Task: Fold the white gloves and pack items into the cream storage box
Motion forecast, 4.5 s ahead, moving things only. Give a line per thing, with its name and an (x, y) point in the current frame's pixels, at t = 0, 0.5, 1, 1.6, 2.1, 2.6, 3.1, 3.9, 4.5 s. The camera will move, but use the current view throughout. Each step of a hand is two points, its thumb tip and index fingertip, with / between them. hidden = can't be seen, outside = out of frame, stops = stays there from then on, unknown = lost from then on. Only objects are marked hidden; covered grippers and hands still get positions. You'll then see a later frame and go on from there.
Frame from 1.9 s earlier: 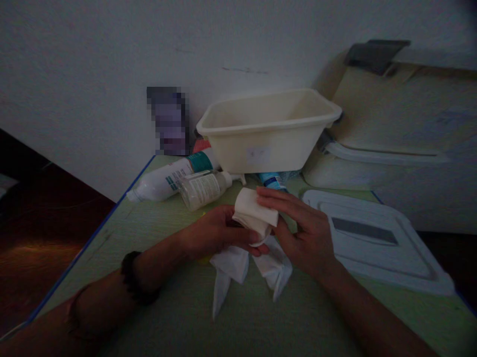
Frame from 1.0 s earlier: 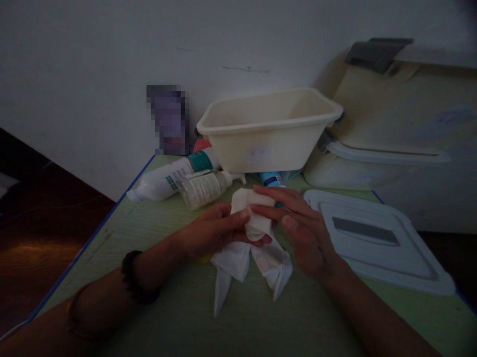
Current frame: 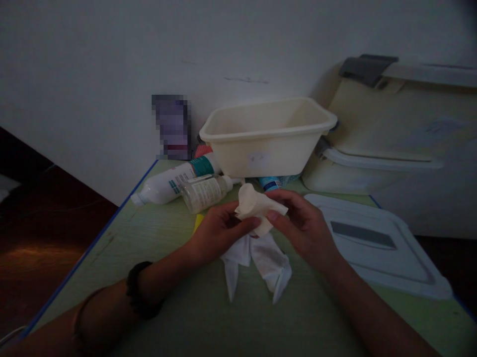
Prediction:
cream-white folded glove: (259, 207) (258, 200) (265, 201) (265, 207) (266, 206) (265, 205) (264, 205) (268, 205) (264, 207)
left hand: (265, 224)/(263, 216) (258, 213)/(247, 204) (249, 209)/(232, 184) (249, 208)/(238, 205) (250, 210)/(247, 206) (248, 211)/(243, 205) (253, 216)/(250, 199) (251, 209)/(246, 205) (248, 207)/(249, 207)
right hand: (267, 214)/(265, 198) (259, 218)/(260, 199) (268, 211)/(266, 206) (269, 212)/(266, 209) (268, 210)/(265, 207) (269, 209)/(267, 208) (269, 209)/(266, 207) (271, 207)/(271, 203) (267, 213)/(266, 210)

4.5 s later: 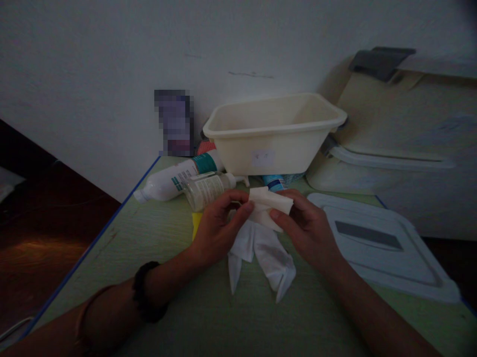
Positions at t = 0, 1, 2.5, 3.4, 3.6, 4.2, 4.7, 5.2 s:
cream-white folded glove: (268, 205) (266, 204) (263, 206) (252, 194) (253, 201) (253, 202) (252, 201) (253, 205)
left hand: (253, 206)/(253, 205) (256, 206)/(250, 202) (257, 214)/(259, 203) (252, 201)/(244, 183) (260, 211)/(255, 197) (261, 213)/(258, 198) (260, 211)/(257, 198) (261, 220)/(261, 202)
right hand: (271, 211)/(271, 208) (267, 209)/(262, 202) (265, 212)/(265, 203) (267, 207)/(273, 202) (272, 202)/(273, 198) (271, 201)/(280, 202) (272, 202)/(272, 195) (273, 201)/(270, 206)

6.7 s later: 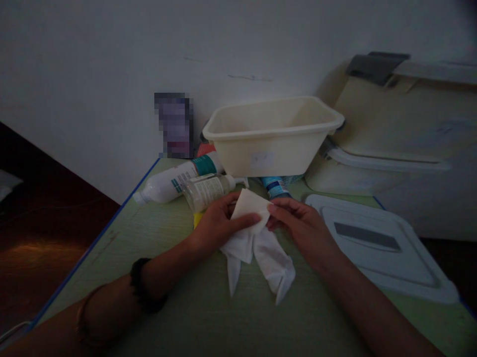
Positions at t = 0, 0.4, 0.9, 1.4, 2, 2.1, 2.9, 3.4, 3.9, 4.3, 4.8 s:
cream-white folded glove: (251, 208) (251, 207) (251, 210) (255, 208) (256, 206) (255, 205) (257, 208) (258, 207) (259, 207) (261, 211) (259, 214)
left hand: (262, 218)/(255, 203) (252, 203)/(240, 186) (248, 202)/(233, 196) (261, 219)/(251, 202) (259, 218)/(253, 195) (258, 218)/(252, 194) (256, 216)/(255, 205) (257, 213)/(254, 206) (259, 212)/(255, 205) (256, 212)/(253, 207) (261, 215)/(253, 213)
right hand: (267, 206)/(266, 208) (266, 222)/(263, 184) (267, 214)/(255, 209) (268, 215)/(265, 197) (262, 220)/(262, 199) (262, 218)/(260, 195) (264, 215)/(261, 202) (265, 214)/(262, 201) (264, 213)/(264, 208) (258, 222)/(260, 207) (259, 222)/(259, 218)

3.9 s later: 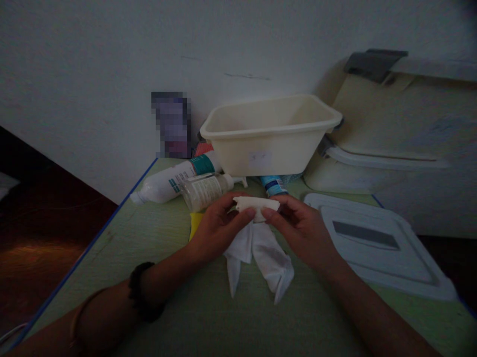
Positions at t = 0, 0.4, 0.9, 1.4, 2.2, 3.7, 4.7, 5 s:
cream-white folded glove: (257, 206) (259, 210) (257, 213) (254, 209) (269, 195) (259, 201) (262, 198) (264, 199)
left hand: (257, 211)/(253, 204) (254, 211)/(251, 207) (259, 215)/(252, 213) (253, 208)/(245, 203) (269, 192)/(256, 189) (251, 196)/(254, 192) (264, 198)/(256, 194) (266, 201)/(262, 196)
right hand: (262, 212)/(263, 208) (256, 222)/(258, 207) (258, 222)/(257, 217) (254, 222)/(259, 200) (283, 195)/(276, 193) (269, 204)/(263, 197) (264, 204)/(263, 203) (261, 206)/(262, 204)

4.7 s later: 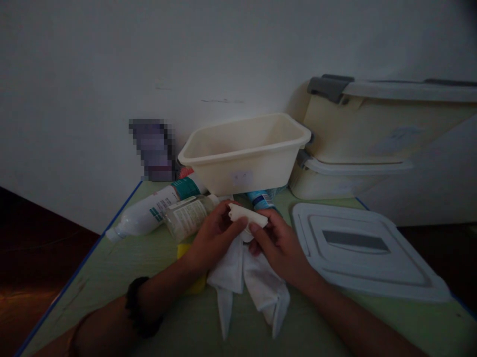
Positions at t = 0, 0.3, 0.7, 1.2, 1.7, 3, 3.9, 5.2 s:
cream-white folded glove: (248, 219) (251, 220) (250, 218) (255, 214) (257, 212) (257, 212) (259, 211) (257, 216)
right hand: (251, 225)/(251, 223) (249, 228)/(250, 224) (246, 230)/(248, 237) (254, 222)/(250, 233) (257, 219)/(250, 230) (257, 220)/(251, 231) (257, 220)/(254, 231) (255, 225)/(250, 235)

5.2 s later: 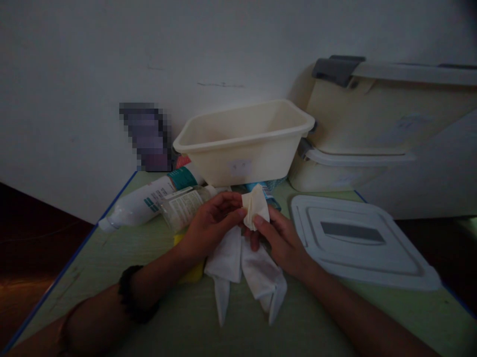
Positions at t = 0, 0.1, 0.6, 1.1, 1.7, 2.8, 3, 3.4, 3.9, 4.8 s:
cream-white folded glove: (256, 206) (255, 207) (253, 208) (256, 205) (253, 210) (253, 210) (253, 210) (255, 210) (253, 210) (249, 217)
right hand: (253, 216)/(248, 225) (253, 217)/(247, 227) (249, 220)/(245, 229) (253, 212)/(247, 222) (249, 221)/(245, 230) (249, 218)/(244, 229) (249, 218)/(244, 228) (249, 217)/(246, 230) (248, 220)/(245, 230) (256, 209)/(254, 217)

